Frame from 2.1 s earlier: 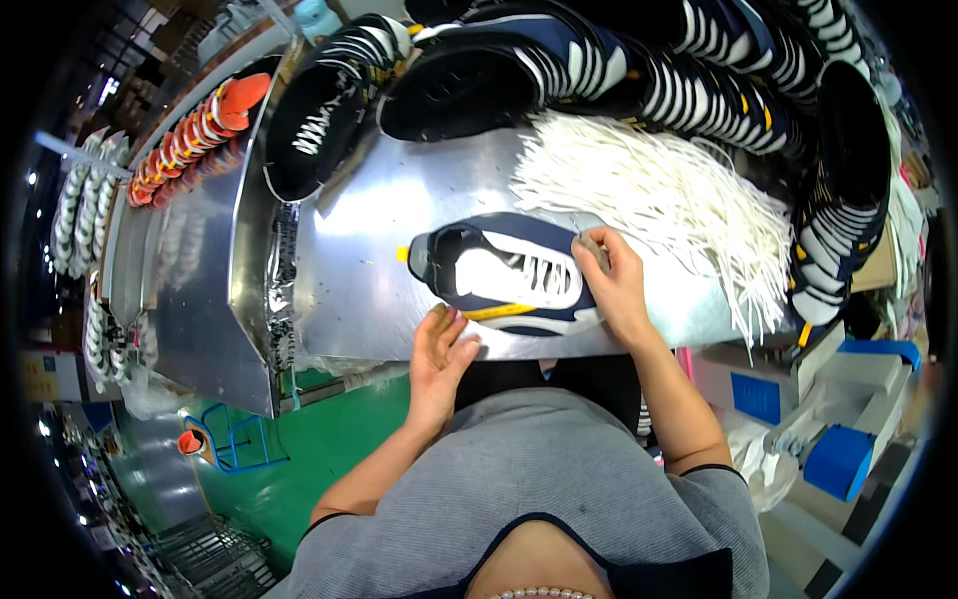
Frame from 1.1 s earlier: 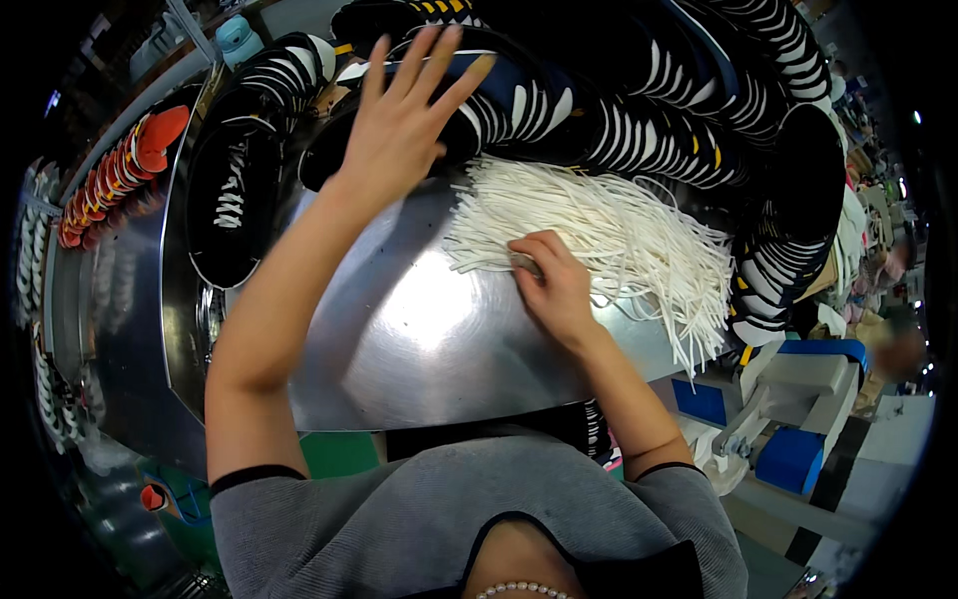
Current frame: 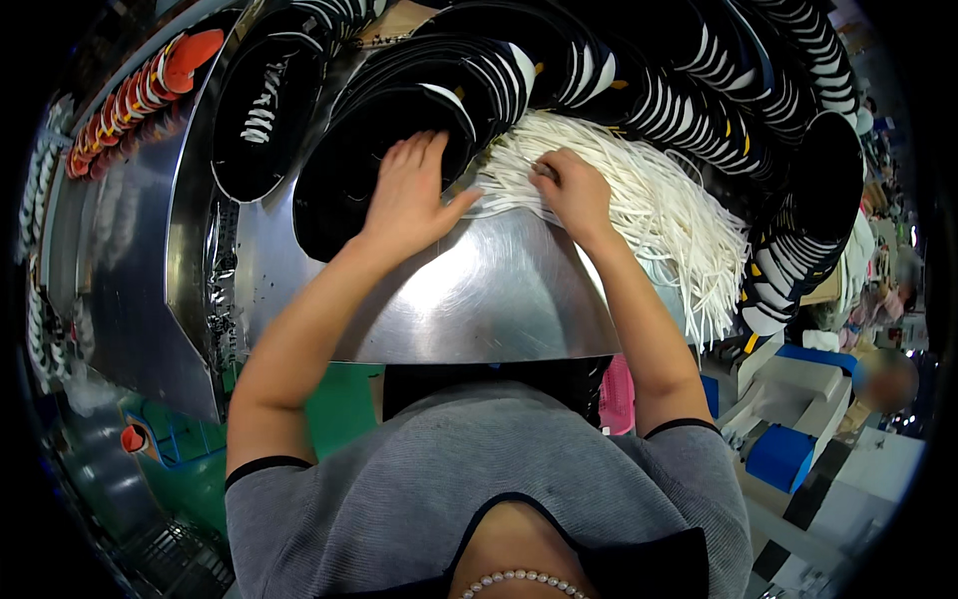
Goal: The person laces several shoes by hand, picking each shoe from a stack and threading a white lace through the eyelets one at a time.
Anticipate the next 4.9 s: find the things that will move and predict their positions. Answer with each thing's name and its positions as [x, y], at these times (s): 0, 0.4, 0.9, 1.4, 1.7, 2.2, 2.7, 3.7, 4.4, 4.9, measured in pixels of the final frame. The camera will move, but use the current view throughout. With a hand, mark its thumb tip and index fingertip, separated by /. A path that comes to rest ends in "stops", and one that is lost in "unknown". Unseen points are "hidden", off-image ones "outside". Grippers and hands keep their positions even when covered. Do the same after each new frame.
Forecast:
navy and white shoe upper: [367, 165] [373, 165] [439, 272] [417, 302] [447, 251] [445, 261] [447, 268] [435, 263] [449, 234] [436, 208]
stack of unlaced shoe uppers: [404, 132] [423, 141] stops
white shoelace: hidden [593, 160] [635, 384] [494, 311] [513, 316] [508, 324] [506, 319] [472, 312] [489, 300] [524, 315]
lacing awl: [545, 171] [598, 158] [556, 220] [515, 279] [535, 279] [525, 294] [520, 295] [556, 248] [549, 279] [566, 407]
left hand: [468, 188]/[442, 129] [435, 135]/[410, 105] [349, 304]/[365, 282] [448, 250]/[442, 298] [467, 246]/[484, 254] [483, 275]/[487, 267] [486, 284]/[491, 275] [455, 261]/[454, 256] [460, 284]/[458, 267] [441, 223]/[438, 193]
right hand: [533, 176]/[537, 169] [574, 168]/[576, 160] [681, 309]/[675, 288] [492, 275]/[486, 276] [513, 278]/[504, 282] [496, 299]/[493, 301] [521, 296]/[519, 290] [509, 253]/[525, 231] [528, 277]/[522, 270] [544, 414]/[553, 404]

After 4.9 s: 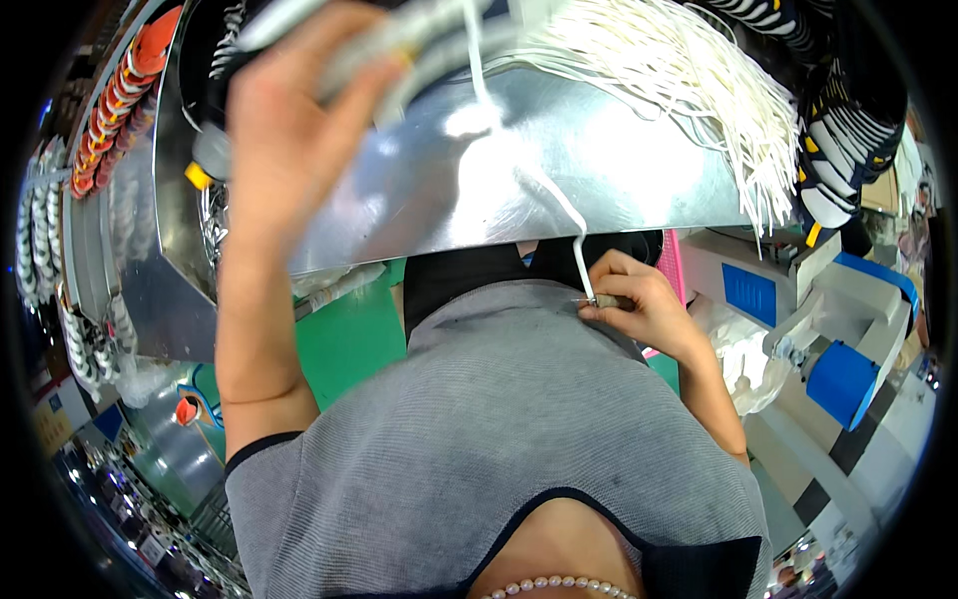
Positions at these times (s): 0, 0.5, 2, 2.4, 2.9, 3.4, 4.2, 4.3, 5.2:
navy and white shoe upper: [389, 52] [450, 136] [447, 138] [425, 135] [445, 135] [475, 141] [479, 124] [468, 146] [483, 139]
white shoelace: [531, 172] [505, 137] [528, 184] [498, 221] [509, 213] [345, 156] [580, 179] [551, 157] [554, 189]
lacing awl: [606, 301] [540, 97] [657, 92] [586, 106] [581, 111] [626, 131] [639, 111] [583, 104] [577, 145]
left hand: [392, 62]/[383, 32] [469, 153]/[458, 130] [451, 191]/[467, 182] [483, 164]/[478, 174] [443, 136]/[443, 129] [176, 198]/[173, 195] [458, 164]/[444, 127] [465, 128]/[466, 157] [517, 138]/[502, 116]
right hand: [580, 309]/[590, 298] [494, 102]/[495, 87] [618, 101]/[626, 95] [518, 126]/[566, 88] [525, 118]/[561, 103] [583, 126]/[602, 117] [582, 104]/[572, 105] [546, 105]/[536, 98] [559, 141]/[567, 145]

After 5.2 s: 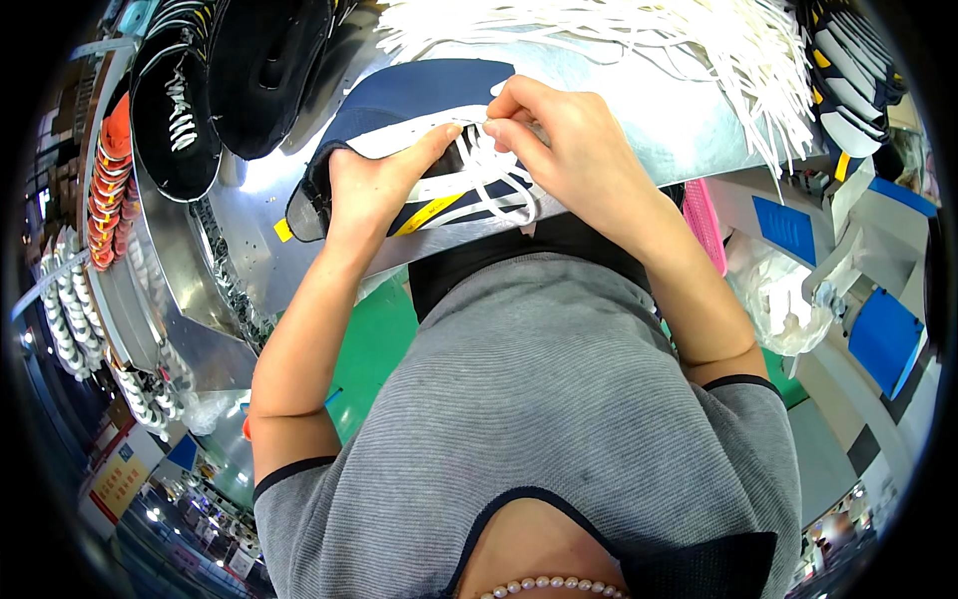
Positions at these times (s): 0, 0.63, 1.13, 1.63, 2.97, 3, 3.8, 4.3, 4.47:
navy and white shoe upper: [419, 142] [411, 152] [412, 146] [415, 155] [408, 163] [407, 163] [411, 169] [442, 175] [429, 182]
white shoelace: [501, 180] [497, 174] [469, 170] [489, 166] [459, 194] [459, 193] [483, 221] [477, 174] [494, 189]
lacing awl: [516, 123] hidden hidden [494, 53] [464, 154] [474, 154] [478, 183] [522, 57] [496, 110]
left hand: [453, 131]/[434, 110] [426, 146]/[435, 152] [390, 198]/[400, 181] [442, 195]/[424, 188] [457, 208]/[428, 209] [457, 210]/[427, 212] [476, 226]/[451, 228] [477, 231]/[423, 172] [460, 187]/[402, 130]
right hand: [492, 125]/[506, 125] [490, 99]/[496, 89] [474, 82]/[480, 59] [498, 66]/[500, 44] [475, 163]/[456, 150] [482, 161]/[462, 147] [466, 200]/[463, 182] [461, 84]/[456, 66] [449, 139]/[448, 126]

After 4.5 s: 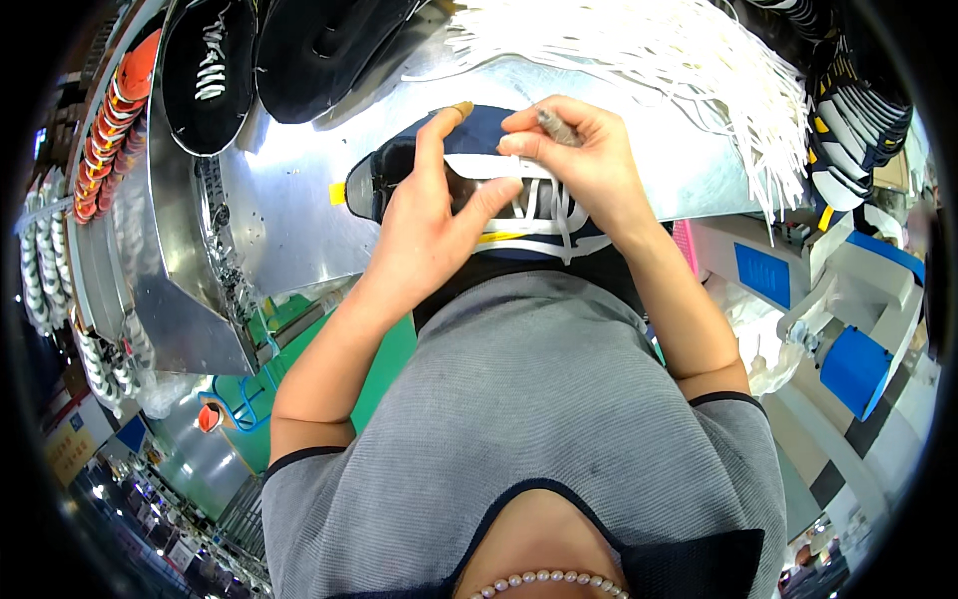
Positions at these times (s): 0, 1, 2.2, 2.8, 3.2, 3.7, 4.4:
navy and white shoe upper: [482, 180] [479, 176] [489, 138] [454, 72] [459, 79] [471, 125] [483, 125]
white shoelace: [542, 198] [528, 201] [523, 145] [489, 94] [516, 113] [524, 126] [535, 123]
lacing awl: [557, 127] [546, 171] [572, 171] [568, 268] [551, 253] [575, 102] [586, 177]
left hand: [514, 190]/[462, 126] [493, 171]/[467, 124] [466, 173]/[428, 111] [462, 114]/[452, 103] [477, 132]/[469, 104] [509, 168]/[491, 142] [522, 163]/[494, 151]
right hand: [510, 144]/[508, 132] [546, 171]/[555, 152] [548, 189]/[566, 169] [557, 258]/[541, 236] [520, 273]/[514, 258] [532, 98]/[540, 85] [571, 182]/[585, 166]

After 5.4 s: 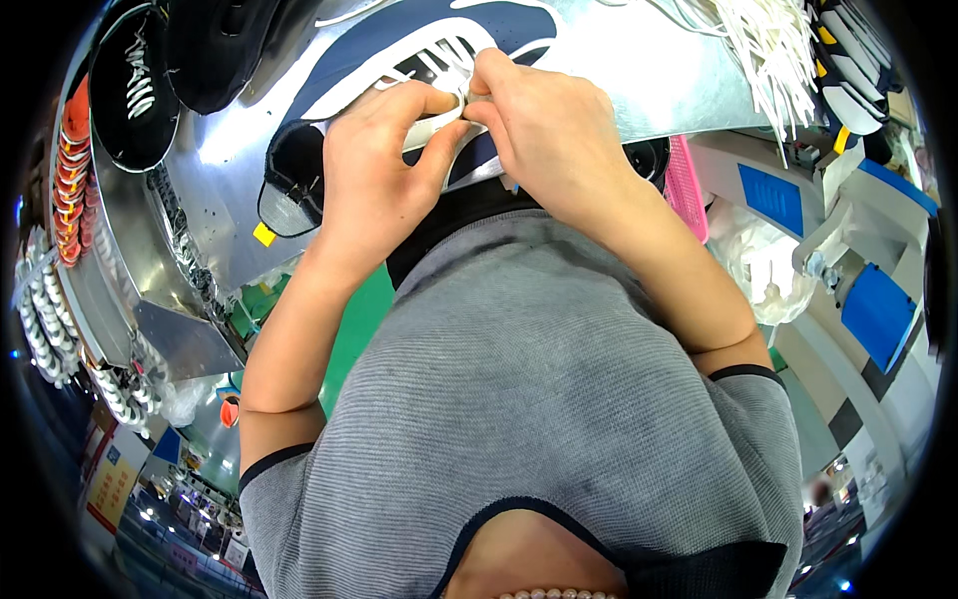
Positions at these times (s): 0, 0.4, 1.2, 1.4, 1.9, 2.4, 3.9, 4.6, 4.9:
navy and white shoe upper: [407, 87] [386, 78] [414, 94] [399, 104] [392, 111] [396, 106] [415, 72] [380, 93] [384, 94]
white shoelace: [454, 72] [475, 99] [445, 103] [435, 105] [450, 107] [455, 109] [447, 74] [409, 64] [416, 65]
lacing awl: [538, 66] [535, 52] [533, 32] [533, 27] [475, 30] [488, 73] [512, 145] [467, 77] [481, 128]
left hand: [458, 121]/[442, 103] [429, 127]/[433, 111] [438, 147]/[433, 115] [448, 147]/[378, 43] [435, 83]/[399, 58] [422, 98]/[392, 73] [398, 60]/[378, 21] [412, 133]/[381, 113] [407, 129]/[382, 114]
right hand: [475, 103]/[497, 90] [509, 86]/[493, 64] unknown

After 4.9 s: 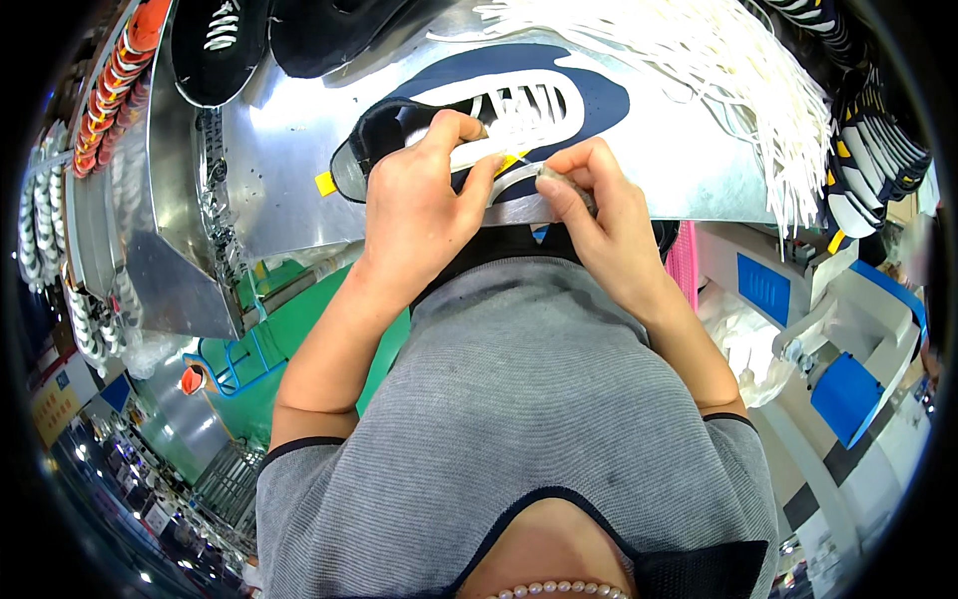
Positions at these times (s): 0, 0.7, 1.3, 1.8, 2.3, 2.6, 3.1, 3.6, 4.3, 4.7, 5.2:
navy and white shoe upper: [482, 123] [495, 135] [496, 151] [485, 157] [162, 75] [231, 17] outside outside outside stops
navy and white shoe upper: [337, 30] [337, 30] [337, 30] [337, 30] [337, 30] [337, 30] [337, 30] [337, 30] [267, 178] [375, 114] [391, 139]
stack of laced shoe uppers: [223, 28] [223, 28] [223, 28] [223, 28] [223, 28] outside outside outside outside stops
white shoelace: [516, 108] [548, 133] [539, 150] [531, 154] [300, 40] [233, 24] outside outside outside stops
white shoelace: hidden hidden hidden hidden hidden hidden hidden hidden [488, 7] hidden [476, 178]
lacing awl: [557, 178] [597, 65] [578, 63] [582, 64] [555, 66] [547, 108] [544, 120] [544, 106] [481, 42] [486, 65] [493, 100]
left hand: [492, 160]/[475, 140] [498, 191]/[486, 144] [474, 180]/[499, 176] [386, 250]/[365, 217] [196, 85]/[193, 57] outside outside outside [367, 191]/[368, 159] [399, 141]/[391, 109] [404, 81]/[432, 114]
right hand: [542, 174]/[556, 172] [588, 80]/[592, 78] [564, 67]/[572, 64] [573, 77]/[574, 69] [521, 68]/[519, 67] [521, 109]/[527, 93] [528, 127]/[529, 106] [531, 109]/[532, 94] [487, 42]/[487, 32] unknown

